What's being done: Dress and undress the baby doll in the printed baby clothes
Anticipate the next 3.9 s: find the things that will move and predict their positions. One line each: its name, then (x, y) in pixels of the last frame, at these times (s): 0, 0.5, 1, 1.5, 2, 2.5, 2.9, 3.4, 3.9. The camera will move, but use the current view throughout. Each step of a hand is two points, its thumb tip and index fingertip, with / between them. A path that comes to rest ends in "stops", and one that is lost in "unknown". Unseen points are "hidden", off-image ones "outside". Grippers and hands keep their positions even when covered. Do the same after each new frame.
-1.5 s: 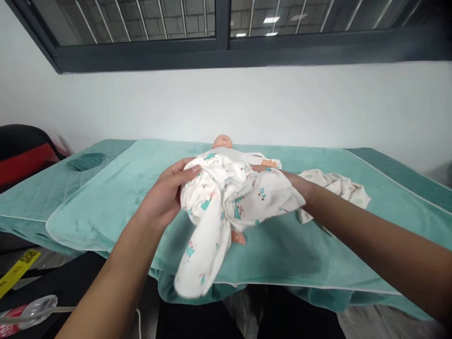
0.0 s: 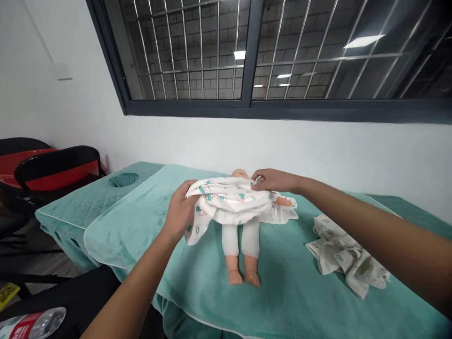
baby doll: (241, 222) (241, 222) (241, 222) (241, 222) (234, 189) (191, 175) (189, 180) stops
teal-print baby pants: (225, 202) (222, 204) (209, 246) (207, 241) (207, 241) (207, 241) (207, 241) (207, 241) (228, 231)
teal-print baby shirt: (277, 212) (277, 212) (277, 212) (277, 212) (277, 212) (277, 212) (277, 212) (227, 196) (253, 204)
left hand: (204, 194)/(206, 186) (229, 201)/(216, 185) (210, 228)/(209, 221) (233, 205)/(227, 205) (233, 195)/(238, 200) (182, 178)/(190, 185) (174, 183)/(177, 186) (199, 214)/(196, 205) (236, 217)/(237, 211)
right hand: (249, 188)/(250, 184) (219, 207)/(213, 201) (233, 209)/(230, 204) (242, 182)/(249, 181) (239, 176)/(235, 179) (203, 165)/(200, 168) (215, 172)/(220, 178) (251, 202)/(253, 202) (264, 223)/(260, 214)

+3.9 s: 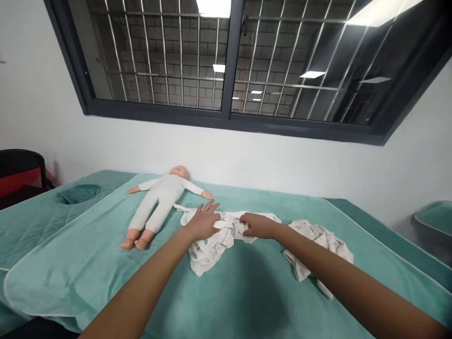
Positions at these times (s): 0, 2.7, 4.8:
teal-print baby pants: (209, 247) outside hidden
cream printed baby shirt: (311, 252) (311, 252) (271, 258)
cream printed baby pants: (331, 245) (331, 245) (300, 254)
left hand: (217, 230)/(218, 224) (106, 331)/(90, 323) unknown
right hand: (245, 234)/(240, 225) (215, 271)/(208, 269) (265, 261)/(255, 248)

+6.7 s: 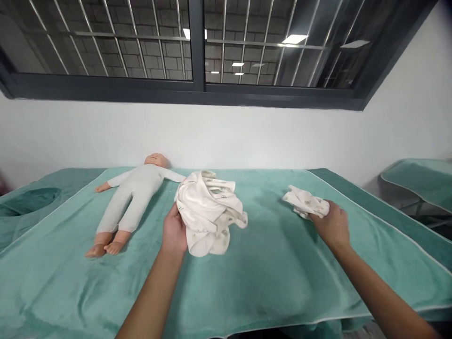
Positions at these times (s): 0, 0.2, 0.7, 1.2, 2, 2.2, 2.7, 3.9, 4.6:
cream printed baby shirt: (208, 213) (215, 239) (202, 244) (212, 241) (226, 222) (229, 226) (236, 208) (221, 212) (221, 210)
cream printed baby pants: (306, 202) (308, 208) (310, 219) stops
left hand: (187, 198)/(196, 189) (192, 213)/(198, 203) (180, 254)/(191, 236) (203, 213)/(204, 195) (200, 194)/(196, 199) (170, 195)/(181, 187) (168, 196)/(178, 188) (206, 198)/(204, 186) (210, 200)/(201, 190)
right hand: (308, 213)/(321, 201) (294, 223)/(301, 206) (213, 221)/(211, 222) (209, 203)/(197, 201) (261, 187)/(252, 184) (272, 186)/(260, 185) (296, 192)/(281, 187) (226, 200)/(232, 187) (229, 198)/(233, 187)

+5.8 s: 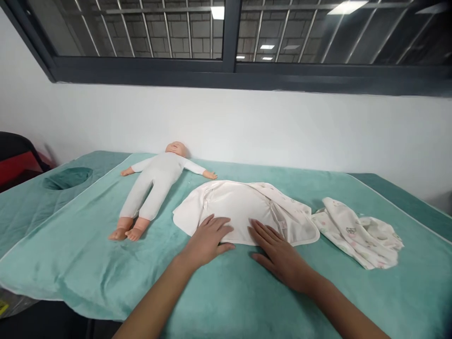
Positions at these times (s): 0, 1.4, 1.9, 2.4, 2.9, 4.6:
left hand: (235, 245)/(234, 229) (171, 194)/(171, 193) (184, 197)/(184, 190) (176, 194)/(174, 190) (170, 193)/(171, 183) (186, 196)/(184, 202)
right hand: (257, 254)/(249, 228) (215, 205)/(221, 194) (208, 214)/(210, 200) (212, 209)/(213, 199) (215, 205)/(218, 194) (320, 195)/(317, 199)

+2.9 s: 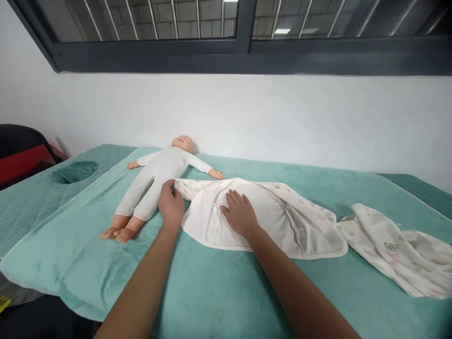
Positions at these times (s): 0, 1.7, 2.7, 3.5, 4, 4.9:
baby doll: (162, 169) (162, 169) (162, 169) (162, 169) (159, 168) (195, 162)
left hand: (174, 192)/(175, 182) (191, 196)/(188, 201) (191, 195)/(188, 201) (161, 183)/(163, 178) (146, 169)/(157, 172) (175, 170)/(180, 162)
right hand: (223, 206)/(226, 194) (348, 201)/(342, 205) (305, 203)/(307, 195) (268, 181)/(270, 176) unknown

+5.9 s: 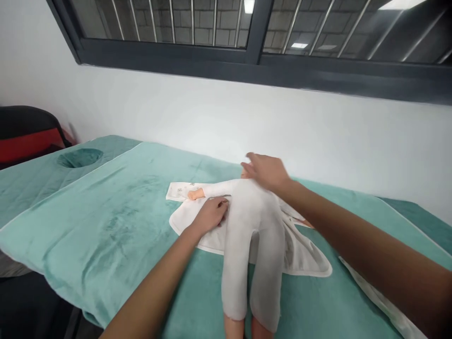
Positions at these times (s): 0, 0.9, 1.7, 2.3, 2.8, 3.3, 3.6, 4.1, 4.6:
baby doll: (254, 216) (250, 217) (255, 212) (238, 214) (246, 219) (246, 219) (246, 219) (244, 219) (237, 215)
cream printed baby shirt: (247, 237) (217, 224) (220, 223) (267, 235) (283, 237) (278, 239) (284, 241) (283, 240) (276, 237)
left hand: (229, 203)/(232, 209) (199, 192)/(200, 189) (205, 190)/(203, 190) (217, 179)/(216, 183) (247, 194)/(249, 191) (238, 215)/(238, 202) (262, 201)/(262, 191) (281, 207)/(285, 193) (259, 190)/(268, 191)
right hand: (240, 167)/(244, 162) (215, 188)/(216, 189) (271, 176)/(275, 191) (252, 183)/(248, 189) (251, 182)/(244, 186) (262, 189)/(260, 198) (285, 197)/(285, 211) (305, 190)/(286, 195) (280, 205)/(281, 206)

